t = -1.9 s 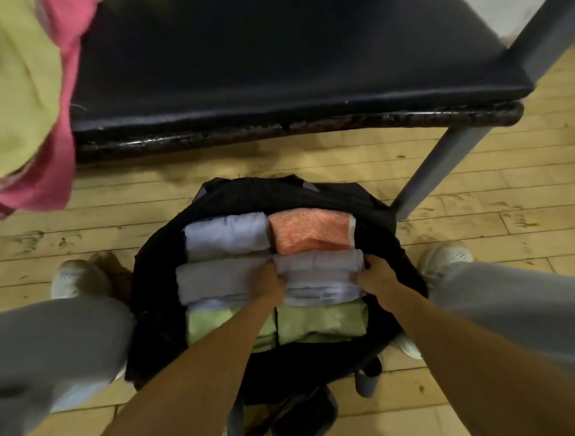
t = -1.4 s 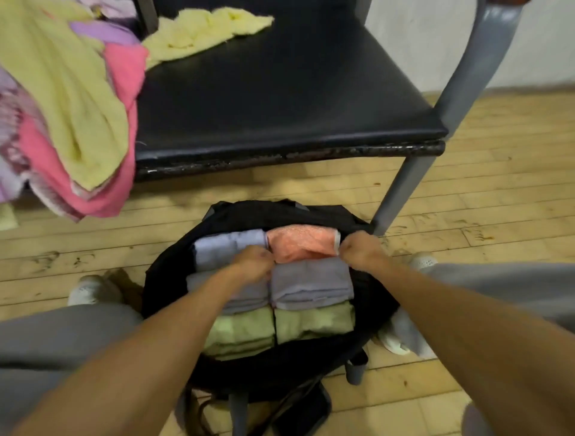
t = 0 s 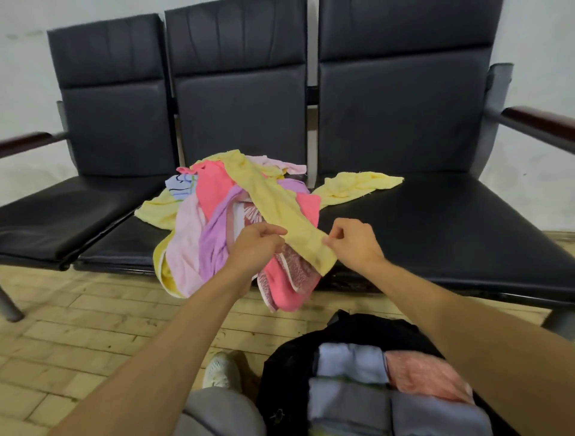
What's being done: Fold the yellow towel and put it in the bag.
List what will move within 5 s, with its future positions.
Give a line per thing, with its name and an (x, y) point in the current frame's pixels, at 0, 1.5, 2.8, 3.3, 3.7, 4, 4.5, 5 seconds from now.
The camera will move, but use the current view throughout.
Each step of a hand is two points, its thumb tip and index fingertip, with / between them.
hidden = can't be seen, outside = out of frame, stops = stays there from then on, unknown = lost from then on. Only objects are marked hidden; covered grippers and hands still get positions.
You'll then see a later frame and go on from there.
yellow towel: (280, 211) (365, 262) (418, 390) (424, 304) (421, 310) (414, 320) (428, 300) (415, 313)
left hand: (279, 239)/(288, 232) (387, 289)/(397, 278) (361, 301)/(372, 295) (319, 270)/(313, 228) (295, 255)/(295, 262) (298, 243)/(301, 247) (303, 225)/(311, 231) (323, 244)/(312, 219)
right hand: (323, 236)/(331, 243) (403, 260)/(408, 251) (503, 287)/(491, 296) (571, 223)/(570, 227) (567, 232)/(561, 225) (565, 242)/(555, 233) outside/(564, 229) (572, 242)/(559, 229)

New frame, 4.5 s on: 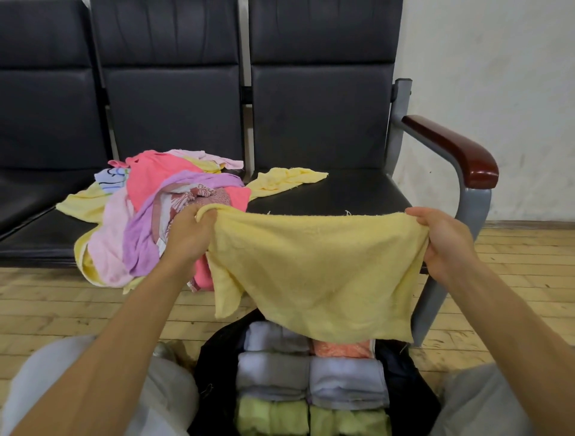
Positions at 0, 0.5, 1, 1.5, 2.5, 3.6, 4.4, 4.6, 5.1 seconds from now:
yellow towel: (319, 270) (310, 281) (309, 274) (313, 284) (316, 277) (324, 227) (327, 243) stops
left hand: (211, 209)/(218, 215) (230, 226)/(223, 205) (207, 209)/(208, 219) (221, 199)/(223, 199) (220, 204)/(223, 206) (257, 171)/(259, 173) (263, 229)/(266, 241) (258, 239)/(250, 235) (263, 230)/(255, 235)
right hand: (413, 214)/(406, 209) (410, 218)/(401, 208) (407, 212)/(403, 205) (415, 217)/(409, 204) (413, 213)/(417, 214) (400, 167)/(394, 169) (398, 229)/(411, 246) (398, 242)/(412, 241) (393, 233)/(402, 237)

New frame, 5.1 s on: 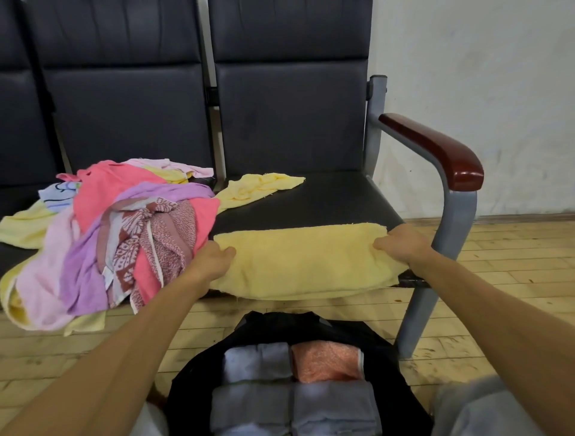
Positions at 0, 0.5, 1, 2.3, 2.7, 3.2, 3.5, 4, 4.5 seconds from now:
yellow towel: (305, 261) (292, 263) (325, 271) (289, 274) (289, 298) (294, 284) (298, 266) (296, 290) (289, 323)
left hand: (229, 250)/(221, 255) (222, 207)/(227, 214) (345, 230)/(340, 218) (254, 267)/(262, 267) (248, 274)/(251, 271) (246, 276)/(256, 268) (245, 265)/(253, 241) (263, 293)/(256, 272) (248, 321)/(246, 310)
right hand: (376, 244)/(385, 249) (346, 249)/(350, 246) (360, 241)/(346, 249) (316, 233)/(305, 231) (325, 281)/(312, 277) (333, 272)/(318, 265) (340, 261)/(326, 242) (330, 291)/(320, 271) (318, 318)/(312, 316)

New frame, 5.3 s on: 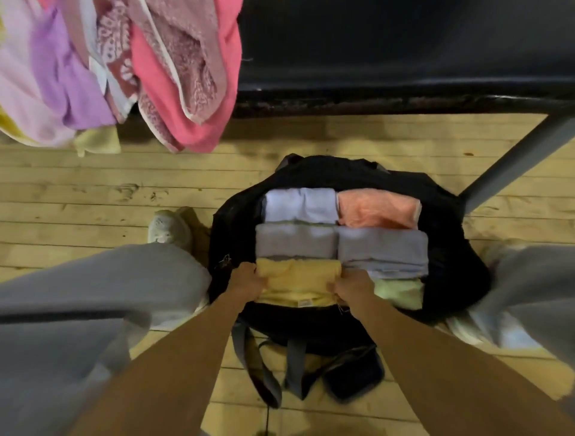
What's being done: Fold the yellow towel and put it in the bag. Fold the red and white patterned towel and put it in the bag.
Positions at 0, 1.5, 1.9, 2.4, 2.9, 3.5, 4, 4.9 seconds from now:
yellow towel: (298, 282) (298, 269) stops
red and white patterned towel: (157, 54) (178, 40) (205, 25) (283, 29) (314, 63) (334, 49) (338, 34) (342, 73)
left hand: (263, 280)/(262, 280) (78, 61)/(97, 54) (102, 46)/(119, 33) (218, 15)/outside (233, 70)/(267, 0) (265, 25)/outside outside (360, 70)/(330, 68)
right hand: (327, 284)/(333, 289) (179, 44)/(199, 21) outside outside (399, 70)/(405, 52) (373, 77)/(366, 42) (453, 27)/(493, 45) (374, 38)/(420, 27)

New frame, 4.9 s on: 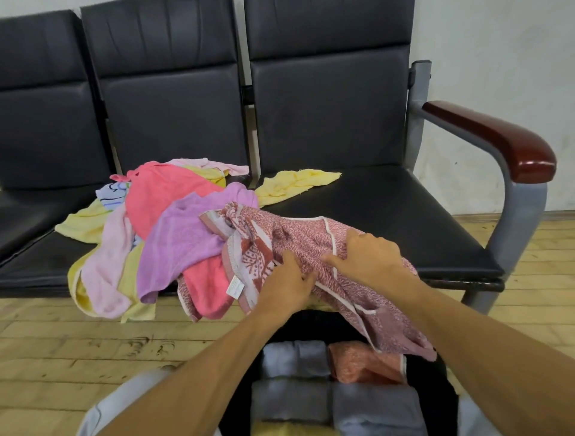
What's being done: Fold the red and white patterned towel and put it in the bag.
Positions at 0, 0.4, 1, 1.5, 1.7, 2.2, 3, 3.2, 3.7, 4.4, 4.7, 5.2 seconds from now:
red and white patterned towel: (314, 256) (326, 267) (325, 309) (316, 350) (312, 337) (319, 302) (320, 302) (312, 298) (322, 316) (329, 319) (330, 332) (328, 282)
left hand: (317, 267)/(299, 265) (314, 265)/(301, 261) (274, 270)/(285, 260) (290, 294)/(287, 269) (259, 269)/(266, 251) (192, 215)/(208, 219) (194, 232)/(199, 221) (193, 225)/(198, 226) (215, 240)/(208, 215) (217, 226)/(224, 234) (203, 219)/(209, 219) (201, 216)/(207, 216)
right hand: (323, 249)/(352, 240) (344, 241)/(351, 251) (355, 278)/(362, 288) (373, 291)/(376, 304) (395, 269)/(383, 279) (454, 200)/(436, 206) (461, 209)/(458, 211) (456, 220)/(457, 207) (441, 251)/(443, 223) (452, 221)/(440, 226) (476, 210)/(463, 210) (472, 215)/(462, 214)

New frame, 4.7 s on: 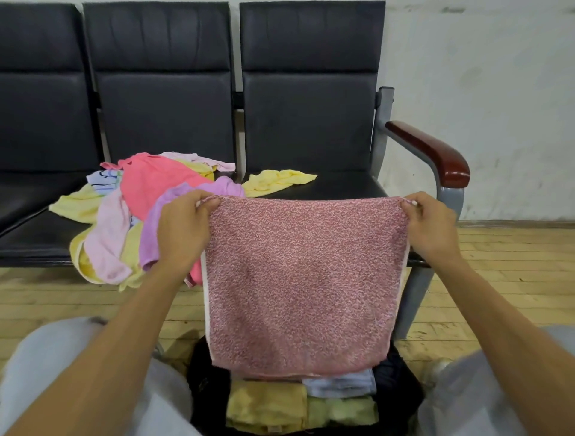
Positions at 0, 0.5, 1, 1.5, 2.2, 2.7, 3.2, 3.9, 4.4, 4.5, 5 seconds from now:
red and white patterned towel: (304, 283) (303, 247) (293, 274) (300, 260) (303, 266) (295, 266) (303, 263) (322, 233) (320, 214) (321, 218) (320, 234)
left hand: (212, 194)/(215, 196) (211, 192)/(214, 194) (209, 192)/(212, 196) (214, 199)/(214, 200) (212, 195)/(213, 195) (210, 202)/(204, 189) (214, 191)/(211, 188) (246, 167)/(248, 166) (254, 166)/(255, 166) (250, 173)/(252, 174) (260, 231)/(260, 232)
right hand: (407, 199)/(400, 200) (404, 203)/(399, 203) (399, 202)/(391, 201) (401, 203)/(397, 203) (405, 204)/(393, 215) (391, 207)/(391, 198) (400, 196)/(399, 195) (391, 173)/(388, 175) (388, 160)/(382, 163) (389, 168)/(384, 172) (390, 229)/(394, 237)

